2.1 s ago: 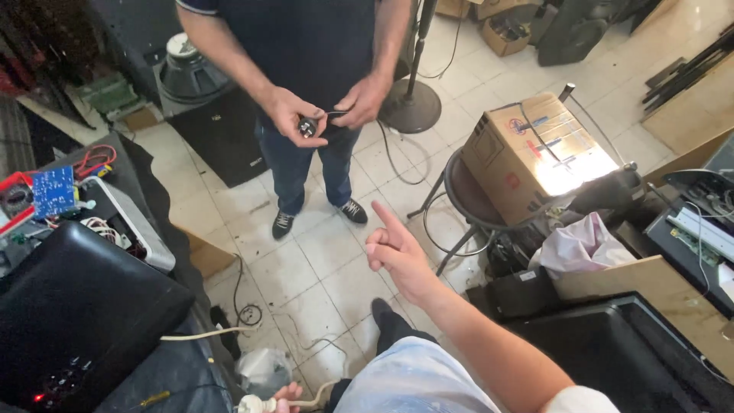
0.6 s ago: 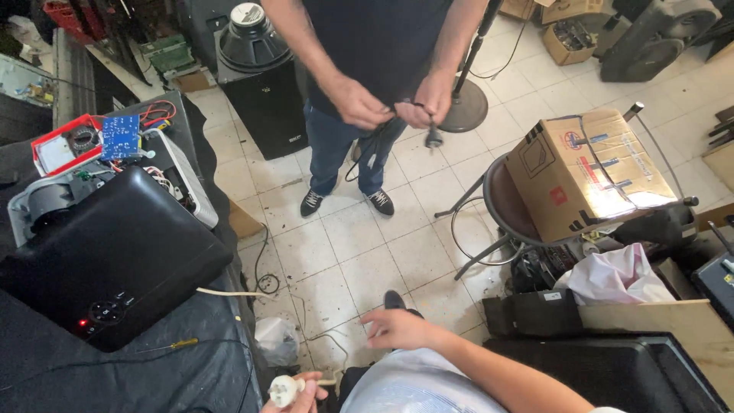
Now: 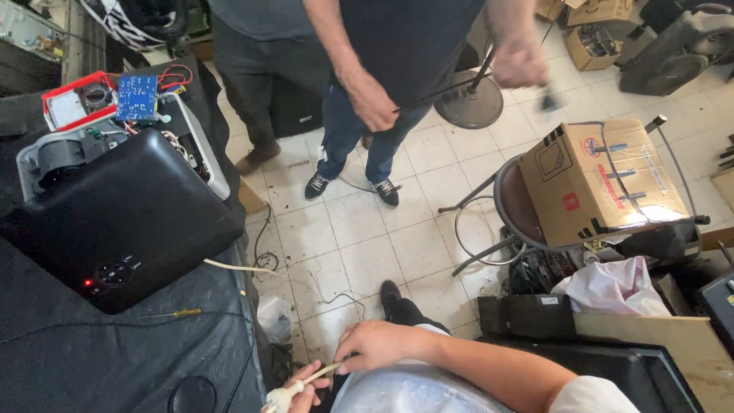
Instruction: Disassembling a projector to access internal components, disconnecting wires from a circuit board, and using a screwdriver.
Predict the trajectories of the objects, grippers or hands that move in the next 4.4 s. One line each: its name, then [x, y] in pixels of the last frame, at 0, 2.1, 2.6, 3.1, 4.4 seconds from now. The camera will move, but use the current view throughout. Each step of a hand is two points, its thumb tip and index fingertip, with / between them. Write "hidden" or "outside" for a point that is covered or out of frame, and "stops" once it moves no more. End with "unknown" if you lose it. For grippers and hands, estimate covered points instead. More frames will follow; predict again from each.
beige power cord: [315, 374] hidden hidden [290, 375] [201, 263]
right hand: [340, 373]/[337, 367] [478, 320]/[457, 299] [367, 316]/[368, 317] [289, 327]/[272, 319] [172, 209]/[164, 204]

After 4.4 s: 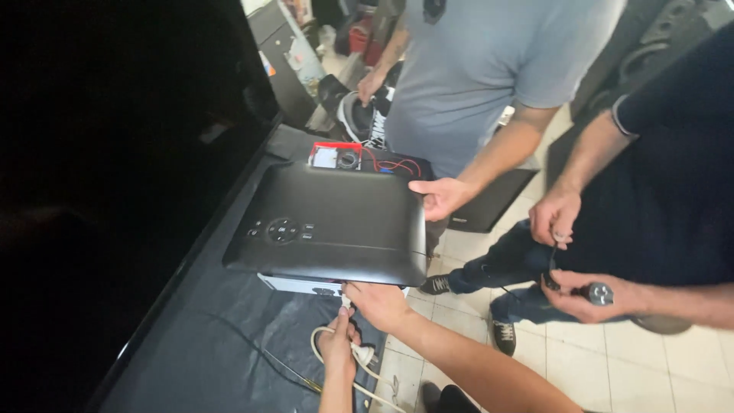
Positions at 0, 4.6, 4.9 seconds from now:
beige power cord: [338, 350] [415, 330] outside
right hand: [354, 299]/[351, 291] [412, 201]/[424, 218] [372, 237]/[364, 253]

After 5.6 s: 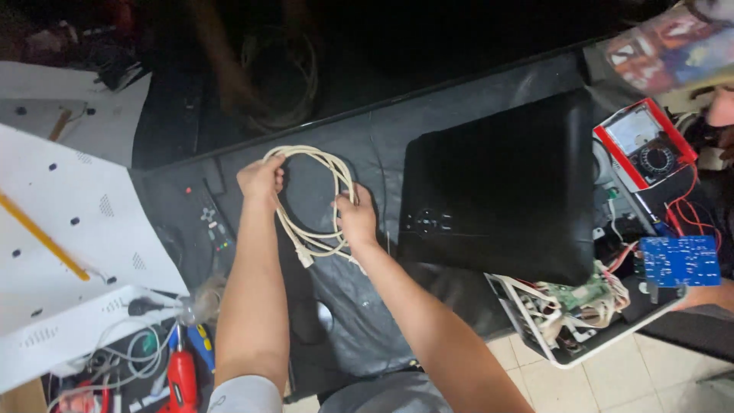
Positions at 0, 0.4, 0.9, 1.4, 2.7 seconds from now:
beige power cord: [312, 201] [315, 175] [298, 157] [351, 178] [351, 178]
left hand: [281, 154]/[276, 163] [269, 145]/[253, 148] [312, 190]/[304, 182] [410, 293]/[415, 290] [466, 288]/[461, 285]
right hand: [334, 197]/[347, 183] [341, 183]/[358, 165] [343, 175]/[352, 149] [590, 369]/[577, 357] outside/[716, 265]

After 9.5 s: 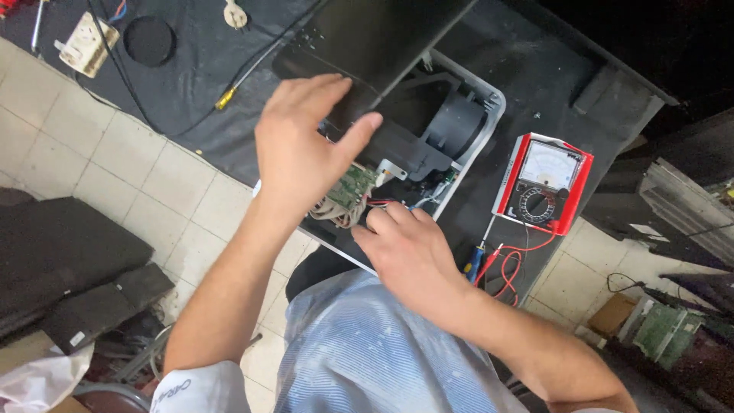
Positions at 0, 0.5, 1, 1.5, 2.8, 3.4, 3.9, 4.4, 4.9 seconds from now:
black projector top cover: [373, 40] [372, 78] stops
blue circuit board: [404, 246] [394, 243] [383, 241] [395, 233] [414, 236] [426, 202] [406, 163] [405, 181] [429, 216]
left hand: [378, 118]/[350, 85] [272, 178]/[279, 185] [318, 215]/[324, 217] [363, 227]/[374, 225] [395, 227]/[395, 229] [399, 220]/[410, 211] [367, 213]/[364, 190] [380, 203]/[375, 196] [380, 202]/[384, 191]
right hand: [375, 242]/[371, 245] [364, 235]/[367, 243] [374, 223]/[368, 232] [390, 225]/[388, 226] [391, 216]/[393, 211] [400, 179]/[405, 174] [393, 199]/[396, 195] [400, 178]/[405, 185] [388, 181]/[402, 178]

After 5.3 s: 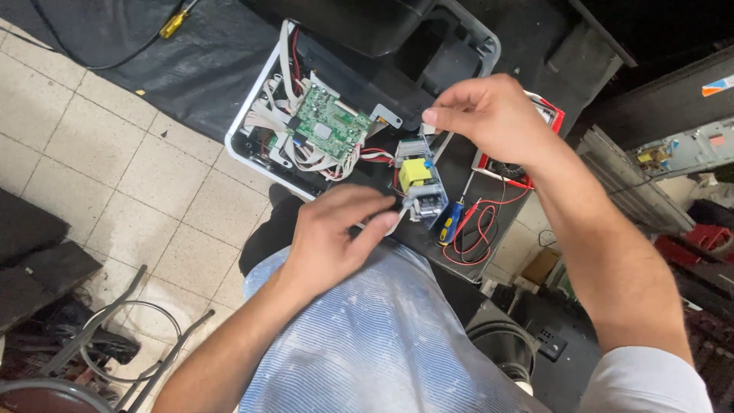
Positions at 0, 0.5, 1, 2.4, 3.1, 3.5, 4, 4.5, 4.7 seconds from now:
blue circuit board: [420, 178] [402, 168] [400, 153] [420, 151] [426, 156] [428, 140] [428, 147] stops
left hand: [395, 216]/[394, 201] [399, 210]/[397, 200] [394, 178]/[397, 174] [386, 131]/[398, 124] [389, 145]/[395, 138] [382, 133]/[391, 123] stops
right hand: [425, 115]/[430, 120] [427, 126]/[430, 134] [429, 131]/[421, 128] [424, 177]/[415, 177] [448, 169]/[440, 153] [443, 154]/[440, 143] [480, 140]/[483, 127] [465, 164]/[460, 150] [479, 146]/[472, 136]

